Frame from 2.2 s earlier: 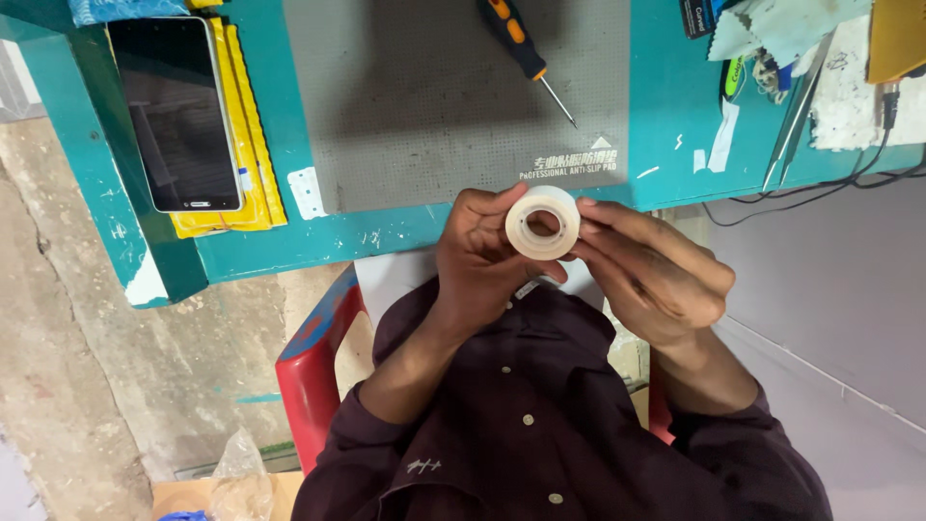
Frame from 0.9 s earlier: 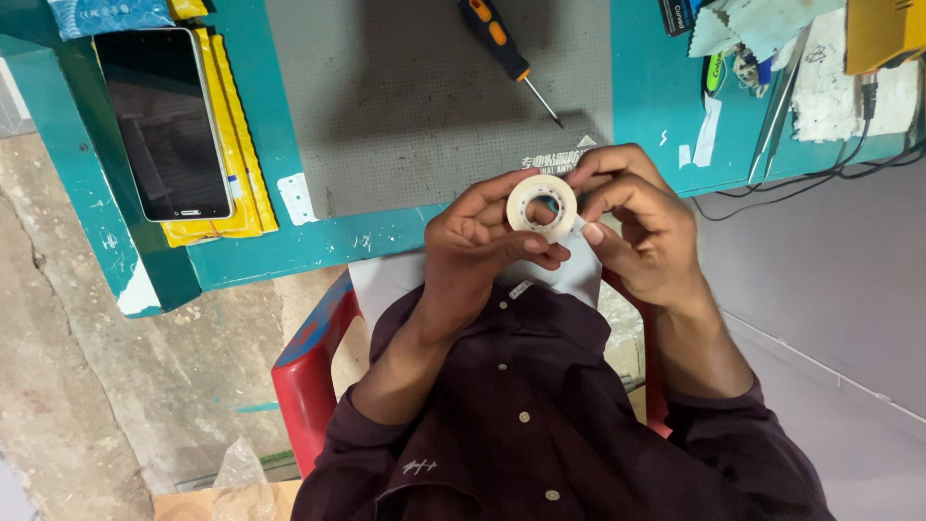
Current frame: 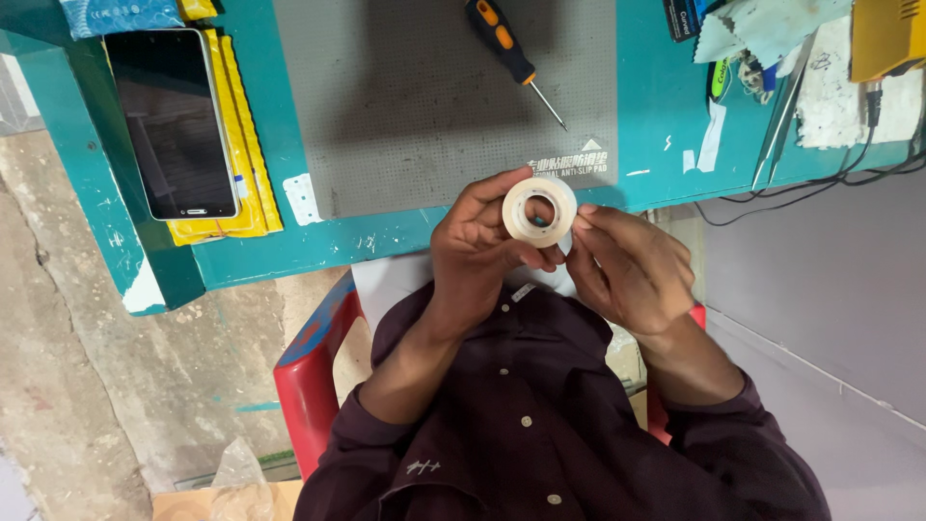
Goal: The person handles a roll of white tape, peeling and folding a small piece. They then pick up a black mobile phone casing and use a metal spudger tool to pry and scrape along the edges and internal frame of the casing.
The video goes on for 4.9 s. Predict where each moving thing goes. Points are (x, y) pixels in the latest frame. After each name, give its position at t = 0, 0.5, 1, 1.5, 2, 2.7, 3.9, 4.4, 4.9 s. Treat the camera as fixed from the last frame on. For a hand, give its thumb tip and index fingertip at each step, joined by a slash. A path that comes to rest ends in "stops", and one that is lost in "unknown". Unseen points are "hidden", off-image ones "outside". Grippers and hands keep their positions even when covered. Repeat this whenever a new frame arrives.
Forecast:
white tape roll: (540, 211) (534, 208) (531, 205) (516, 195) (704, 59) (763, 61) stops
black and orange screwdriver: (517, 64) (517, 64) (517, 64) (517, 64) (517, 64) (624, 19) (691, 14) (689, 20) outside
left hand: (542, 245)/(525, 172) (537, 242)/(518, 169) (535, 237)/(513, 165) (522, 226)/(498, 165) (495, 197)/(480, 146) (435, 194)/(423, 163) (304, 421)/(305, 426) (298, 463)/(297, 466) (276, 423)/(267, 417)
right hand: (574, 221)/(582, 214) (572, 223)/(575, 220) (566, 224)/(568, 220) (535, 239)/(558, 184) (658, 104)/(732, 50) (614, 44)/(636, 47) (689, 70)/(713, 30) (689, 60)/(706, 31) (687, 51)/(709, 17)

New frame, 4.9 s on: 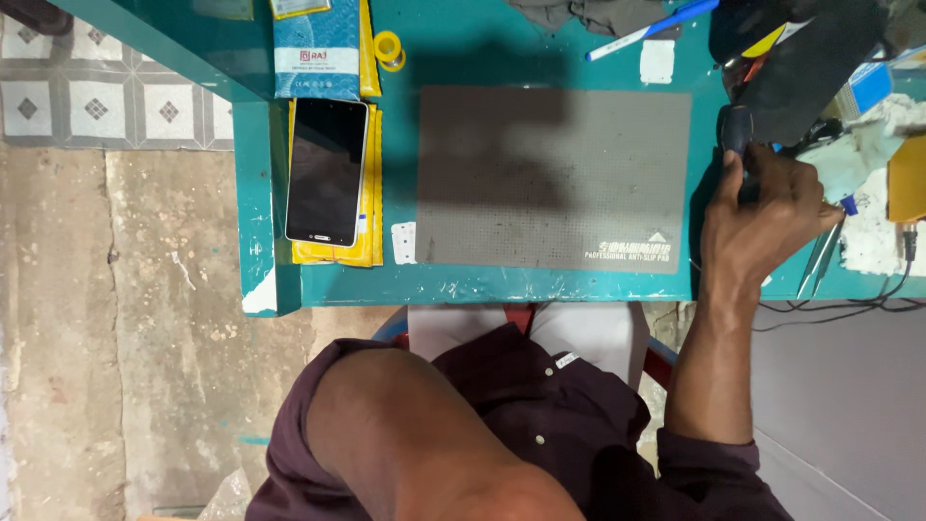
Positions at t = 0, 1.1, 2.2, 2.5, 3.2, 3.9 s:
black and orange screwdriver: (736, 139) (739, 144) (750, 168) stops
left hand: (518, 361)/(536, 346) (542, 239)/(535, 216) (534, 253)/(527, 236) (528, 253)/(525, 237) outside outside
right hand: (735, 175)/(754, 154) (732, 164)/(763, 144) (656, 5)/outside outside (587, 20)/outside (561, 32)/outside

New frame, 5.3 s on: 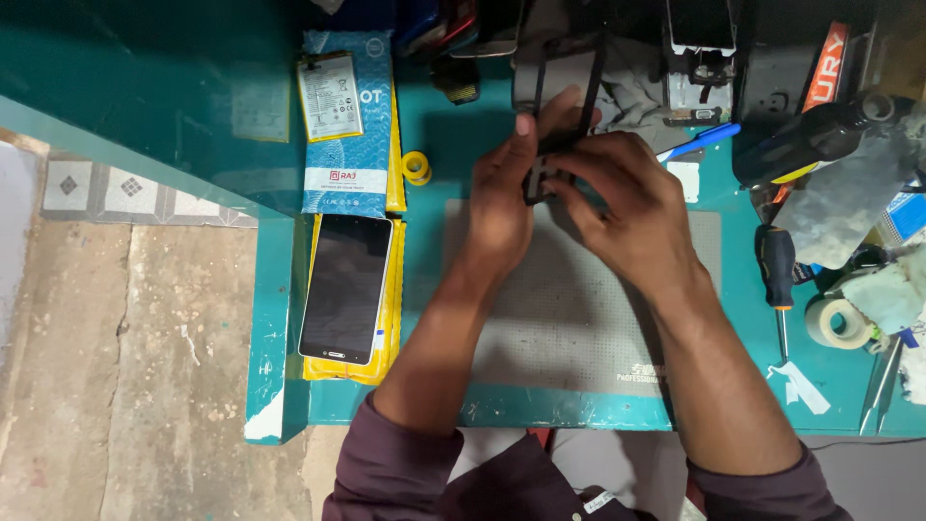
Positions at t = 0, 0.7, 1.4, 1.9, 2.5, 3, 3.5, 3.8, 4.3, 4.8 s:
black keypad phone casing: (558, 116) (538, 110) (536, 116) (533, 114) (531, 114) (550, 136) (532, 134) (544, 142) (551, 145) (556, 197)
metal tweezers: (881, 384) (881, 384) (881, 384) (881, 384) (881, 384) (881, 384) (878, 380) (876, 378) (873, 374) (891, 440)
left hand: (522, 122)/(575, 98) (487, 125)/(563, 100) (488, 136)/(556, 103) (486, 142)/(550, 100) (485, 137)/(545, 98) (509, 148)/(540, 104) (497, 132)/(549, 103) (507, 141)/(561, 113) (514, 145)/(569, 113) (509, 218)/(593, 154)
right hand: (552, 187)/(558, 160) (553, 203)/(560, 188) (552, 201)/(559, 186) (554, 200)/(569, 185) (571, 188)/(580, 180) (620, 169)/(629, 156) (885, 349)/(900, 343) (845, 361)/(864, 362) (857, 387)/(893, 392) (913, 450)/outside

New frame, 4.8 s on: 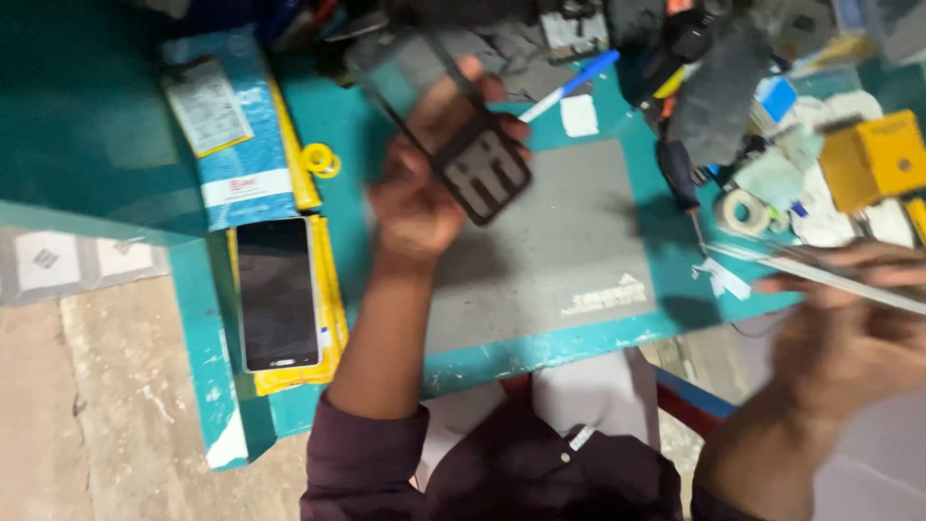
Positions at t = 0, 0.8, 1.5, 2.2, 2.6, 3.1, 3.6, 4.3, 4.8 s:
black keypad phone casing: (444, 124) (364, 132) (421, 132) (363, 139) (378, 143) (357, 127) (380, 129) (387, 133) (371, 145)
metal tweezers: (825, 278) (504, 269) (541, 272) (504, 284) (481, 247) (542, 258) (547, 250) (543, 242) (531, 264)
left hand: (399, 155)/(471, 74) (304, 159)/(411, 92) (365, 163)/(475, 113) (312, 164)/(398, 102) (326, 155)/(404, 94) (298, 142)/(402, 96) (327, 155)/(428, 94) (344, 163)/(432, 106) (321, 167)/(397, 105)
right hand: (839, 277)/(866, 264) (519, 290)/(519, 287) (523, 259)/(534, 262) (492, 284)/(491, 283) (499, 269)/(497, 252) (514, 257)/(534, 238) (524, 247)/(540, 226) (515, 242)/(530, 226) (509, 259)/(519, 239)

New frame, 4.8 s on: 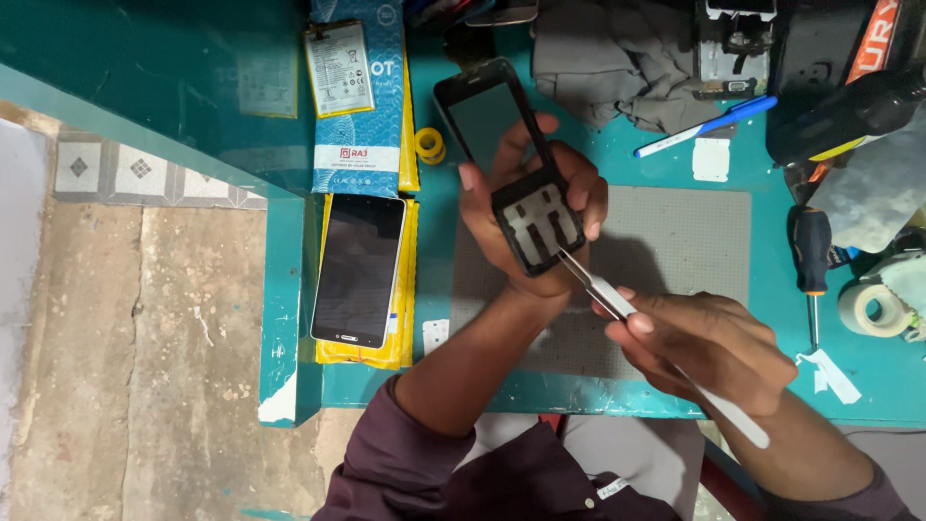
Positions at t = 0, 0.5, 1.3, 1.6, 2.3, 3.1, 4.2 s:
black keypad phone casing: (509, 165) (518, 165) (531, 172) (549, 143) (594, 130) (630, 138) (683, 124)
metal tweezers: (660, 347) (670, 331) (628, 298) (707, 298) (783, 324) (741, 243) (770, 239)
left hand: (452, 174)/(550, 132) (463, 163)/(560, 127) (478, 171)/(579, 139) (518, 140)/(574, 120) (606, 143)/(579, 119) (641, 178)/(619, 151) (660, 203)/(662, 141)
right hand: (615, 318)/(638, 305) (613, 311)/(635, 295) (601, 292)/(600, 257) (690, 306)/(718, 263) (778, 288)/(753, 266) (683, 229)/(656, 252) (710, 234)/(675, 237)

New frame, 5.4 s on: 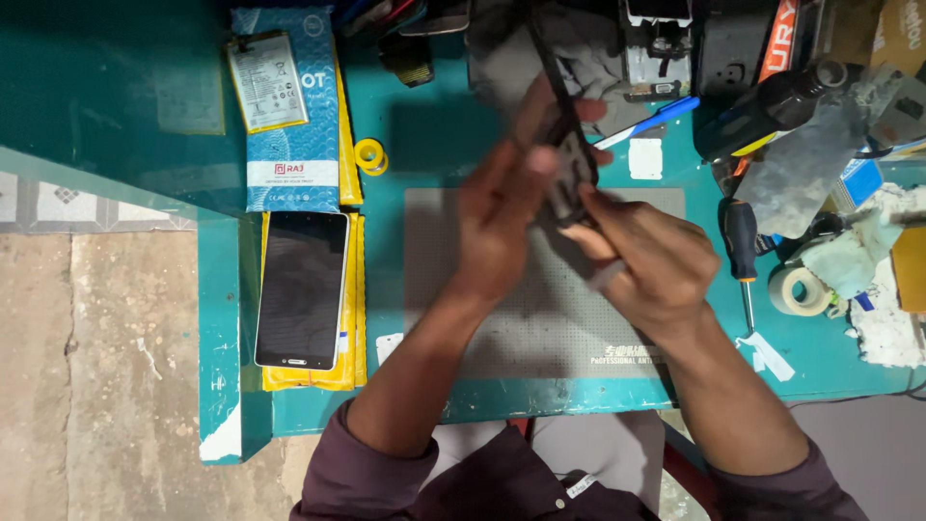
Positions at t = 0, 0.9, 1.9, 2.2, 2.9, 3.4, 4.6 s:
black keypad phone casing: (558, 119) (555, 130) (602, 126) (608, 134) (622, 152) (633, 159) (611, 160)
metal tweezers: (605, 272) (727, 217) (707, 257) (687, 278) (728, 194) (726, 178) (708, 171)
left hand: (543, 158)/(552, 87) (494, 148)/(575, 115) (543, 176)/(605, 150) (550, 197)/(598, 124) (561, 193)/(599, 169) (575, 199)/(607, 165) (564, 181)/(602, 163)
right hand: (589, 235)/(601, 186) (659, 207)/(686, 192) (622, 213)/(631, 214) (612, 224)/(620, 220) (633, 193)/(655, 191) (630, 189)/(655, 176) (627, 191)/(649, 181)

